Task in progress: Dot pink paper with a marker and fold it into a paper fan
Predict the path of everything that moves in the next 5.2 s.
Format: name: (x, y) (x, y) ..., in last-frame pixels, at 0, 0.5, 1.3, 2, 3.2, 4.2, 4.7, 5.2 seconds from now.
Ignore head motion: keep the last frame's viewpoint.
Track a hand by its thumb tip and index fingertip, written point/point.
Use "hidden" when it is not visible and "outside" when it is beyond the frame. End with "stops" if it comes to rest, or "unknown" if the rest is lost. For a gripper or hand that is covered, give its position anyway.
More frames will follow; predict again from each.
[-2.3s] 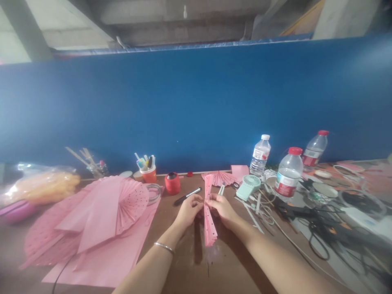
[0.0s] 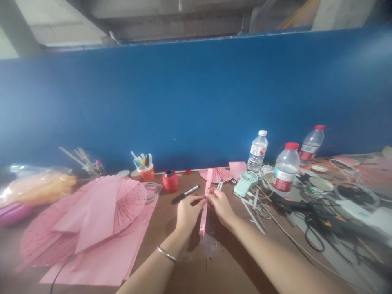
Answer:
left hand: (204, 200)/(205, 198) (205, 201)/(206, 198) (203, 201)/(201, 209) (203, 199)/(203, 202) stops
right hand: (207, 195)/(209, 196) (206, 194)/(207, 196) (206, 195)/(205, 197) (205, 199)/(204, 202) stops

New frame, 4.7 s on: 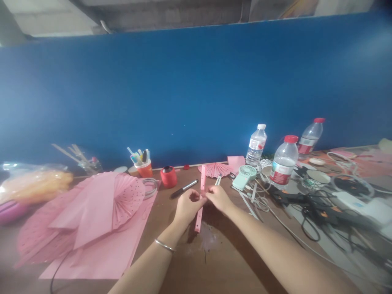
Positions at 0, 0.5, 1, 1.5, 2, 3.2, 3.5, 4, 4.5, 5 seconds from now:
left hand: (204, 199)/(200, 199) (200, 196)/(200, 197) (198, 196)/(201, 200) (198, 194)/(199, 198) (199, 195)/(199, 201) (197, 192)/(199, 196) (198, 192)/(200, 194) (198, 193)/(200, 196) (197, 193)/(201, 196) (192, 189)/(195, 194)
right hand: (205, 193)/(206, 199) (204, 193)/(204, 198) (204, 193)/(206, 199) (205, 194)/(205, 199) (203, 194)/(202, 197) (203, 192)/(199, 194) (203, 192)/(198, 194) (203, 192)/(201, 199) (203, 192)/(202, 199) (206, 193)/(207, 200)

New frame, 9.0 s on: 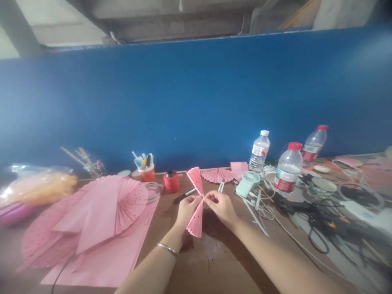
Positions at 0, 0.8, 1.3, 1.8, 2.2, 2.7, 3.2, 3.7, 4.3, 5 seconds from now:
pleated pink dotted paper: (203, 198) (203, 199) (202, 200) (203, 199) (201, 197) (209, 216) (209, 229) (209, 214) (190, 194) (201, 199)
left hand: (202, 196)/(203, 201) (201, 197)/(203, 201) (202, 197)/(203, 200) (203, 198)/(204, 201) (201, 196)/(202, 200) (210, 214)/(209, 217) (209, 226)/(206, 231) (208, 211)/(208, 216) (190, 191)/(191, 194) (199, 196)/(201, 199)
right hand: (206, 198)/(206, 200) (208, 198)/(207, 203) (207, 198)/(205, 201) (208, 199)/(206, 203) (207, 200)/(205, 205) (213, 207)/(212, 213) unknown

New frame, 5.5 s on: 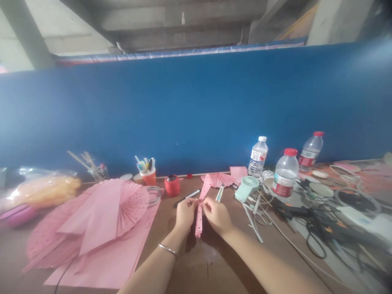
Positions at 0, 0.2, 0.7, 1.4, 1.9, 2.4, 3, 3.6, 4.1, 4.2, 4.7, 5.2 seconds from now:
pleated pink dotted paper: (200, 204) (200, 203) (201, 203) (201, 202) (201, 202) (202, 203) (213, 228) (191, 198) (193, 196) (195, 197) (199, 203) (199, 202)
left hand: (198, 201)/(200, 203) (197, 200)/(200, 204) (199, 200)/(201, 202) (199, 199)/(201, 203) (200, 199)/(201, 203) (201, 200)/(202, 205) (213, 226)/(212, 229) (189, 198)/(190, 200) (191, 197)/(192, 200) (195, 199)/(195, 201) (198, 200)/(199, 201) (198, 199)/(199, 202)
right hand: (206, 204)/(205, 211) (206, 204)/(204, 209) (206, 204)/(199, 205) (207, 202)/(205, 203) (206, 201)/(204, 203) (207, 203)/(205, 207) (210, 205)/(209, 207) (214, 194)/(214, 197) (218, 189)/(215, 177) (206, 196)/(207, 180) (203, 202)/(203, 206) (205, 204)/(202, 207)

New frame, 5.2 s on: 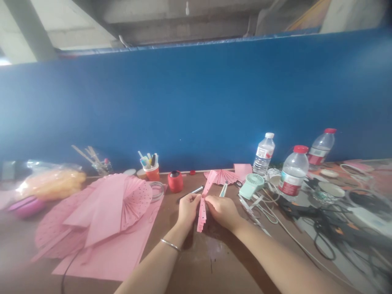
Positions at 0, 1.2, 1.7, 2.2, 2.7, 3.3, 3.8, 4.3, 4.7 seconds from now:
pleated pink dotted paper: (203, 198) (207, 198) (207, 199) (207, 199) (208, 199) (207, 200) (204, 199) (205, 201) (215, 223)
left hand: (201, 196)/(202, 199) (202, 195)/(203, 197) (204, 200)/(205, 198) (204, 199)/(204, 200) (202, 197)/(202, 199) (206, 198)/(205, 201) (203, 197)/(203, 199) (204, 198)/(203, 201) (214, 219)/(213, 222)
right hand: (209, 201)/(205, 203) (208, 196)/(206, 199) (208, 195)/(205, 199) (207, 196)/(206, 200) (209, 195)/(207, 200) (209, 197)/(207, 202) (210, 199)/(208, 204) (208, 198)/(208, 203) (212, 205)/(213, 209)

